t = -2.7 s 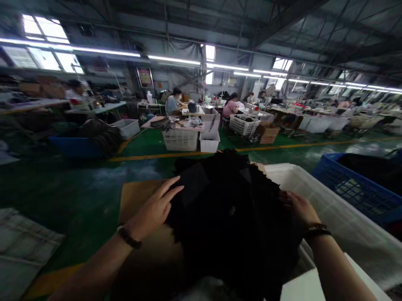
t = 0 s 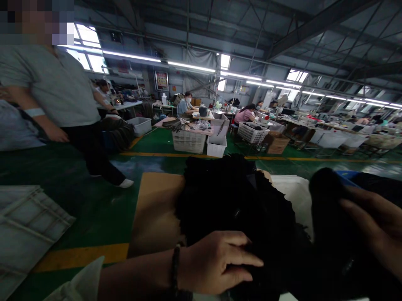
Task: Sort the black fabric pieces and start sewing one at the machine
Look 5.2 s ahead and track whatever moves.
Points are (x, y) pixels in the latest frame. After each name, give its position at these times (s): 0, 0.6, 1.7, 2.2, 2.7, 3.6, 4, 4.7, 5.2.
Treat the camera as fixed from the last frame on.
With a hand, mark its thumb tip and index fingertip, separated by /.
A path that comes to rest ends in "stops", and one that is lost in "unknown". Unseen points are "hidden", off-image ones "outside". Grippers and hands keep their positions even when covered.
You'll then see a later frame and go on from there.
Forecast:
stack of black fabric pieces: (223, 219) (223, 219) (223, 219) (233, 201) (236, 190) (238, 183) (245, 179) (239, 181) (246, 178)
left hand: (250, 279)/(261, 264) (190, 235)/(199, 224) (189, 226)/(187, 233) (222, 182)/(232, 184) (234, 180)/(235, 185) (230, 166)/(234, 166) (243, 168)/(243, 172) (234, 168)/(238, 166) (245, 172)/(245, 173)
right hand: (323, 208)/(322, 191) (237, 178)/(239, 178) (247, 216)/(247, 201) (252, 214)/(251, 200) (246, 195)/(239, 188) (251, 195)/(243, 185) stops

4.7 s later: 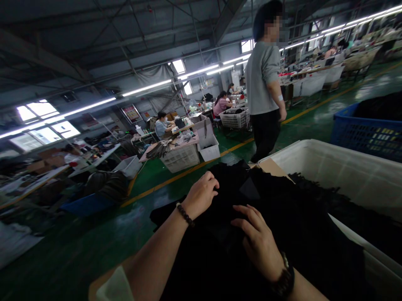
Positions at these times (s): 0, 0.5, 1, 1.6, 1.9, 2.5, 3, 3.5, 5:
left hand: (216, 194)/(220, 188) (226, 204)/(226, 209) (214, 185)/(216, 186) (216, 187)/(217, 186) (216, 186)/(214, 190) (214, 187)/(219, 186) (225, 199)/(224, 204) (216, 188)/(222, 184) (216, 188)/(221, 185)

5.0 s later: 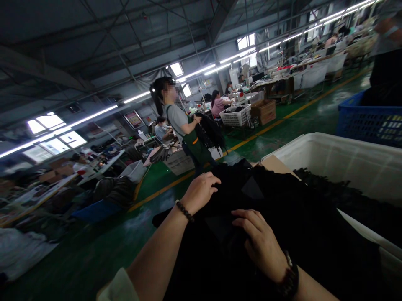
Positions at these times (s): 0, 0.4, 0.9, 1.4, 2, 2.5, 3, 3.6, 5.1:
left hand: (216, 190)/(221, 186) (216, 191)/(220, 186) (218, 187)/(218, 191) (229, 215)/(232, 219) (226, 188)/(229, 191) (213, 188)/(219, 184) (219, 193)/(222, 195) (213, 186)/(218, 183) (223, 186)/(225, 189)
right hand: (257, 239)/(233, 226) (257, 241)/(235, 228) (258, 243)/(235, 230) (258, 237)/(236, 228) (260, 238)/(236, 226) (262, 245)/(238, 222) (261, 243)/(237, 228) (264, 249)/(240, 234) (262, 242)/(236, 220)

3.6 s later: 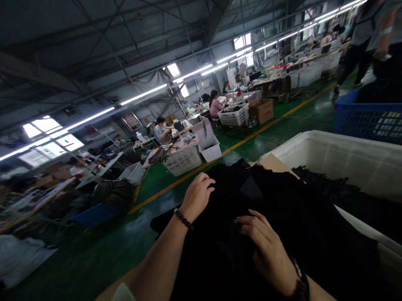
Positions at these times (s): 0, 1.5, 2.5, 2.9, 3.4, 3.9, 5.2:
stack of black fabric pieces: (223, 236) (222, 232) (224, 238) (222, 235) (224, 244) (223, 237) (225, 242)
left hand: (212, 187)/(217, 184) (221, 187)/(223, 190) (223, 185)/(226, 178) (228, 183)/(230, 183) (230, 213)/(233, 217) (218, 183)/(221, 179) (216, 192)/(216, 192)
right hand: (263, 250)/(239, 236) (262, 243)/(235, 222) (263, 242)/(242, 232) (263, 244)/(236, 229) (258, 242)/(238, 239) (263, 240)/(238, 232) (263, 247)/(241, 239)

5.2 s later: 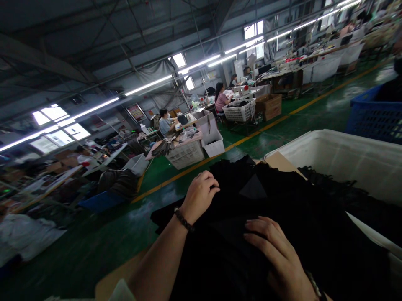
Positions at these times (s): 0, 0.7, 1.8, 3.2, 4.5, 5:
stack of black fabric pieces: (226, 241) (227, 243) (229, 244) (228, 246) (257, 265) (265, 278)
left hand: (218, 188)/(219, 189) (212, 192)/(217, 186) (217, 199)/(221, 195) (217, 199)/(220, 200) (246, 272)/(245, 266) outside
right hand: (268, 250)/(245, 240) (267, 256)/(249, 249) (268, 258)/(250, 244) (266, 266)/(249, 242) (296, 287)/(280, 271) (294, 265)/(283, 249)

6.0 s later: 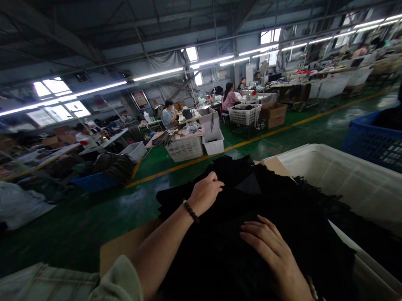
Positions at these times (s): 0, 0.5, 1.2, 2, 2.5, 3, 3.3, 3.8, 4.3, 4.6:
stack of black fabric pieces: (226, 241) (225, 237) (235, 246) (227, 234) (230, 235) (228, 233) stops
left hand: (221, 189)/(224, 188) (220, 189)/(223, 189) (245, 223)/(247, 225) (224, 187)/(225, 189) (234, 200)/(238, 200) (220, 191)/(223, 189) (223, 191)/(225, 192) (222, 193)/(226, 190) (219, 192)/(223, 191) (219, 192)/(222, 190)
right hand: (255, 251)/(240, 239) (256, 245)/(240, 232) (257, 247)/(245, 236) (257, 256)/(242, 239) (261, 261)/(247, 244) (262, 261)/(248, 235) (259, 264)/(246, 243) (263, 264)/(248, 241) (259, 262)/(245, 241) (259, 263)/(245, 243)

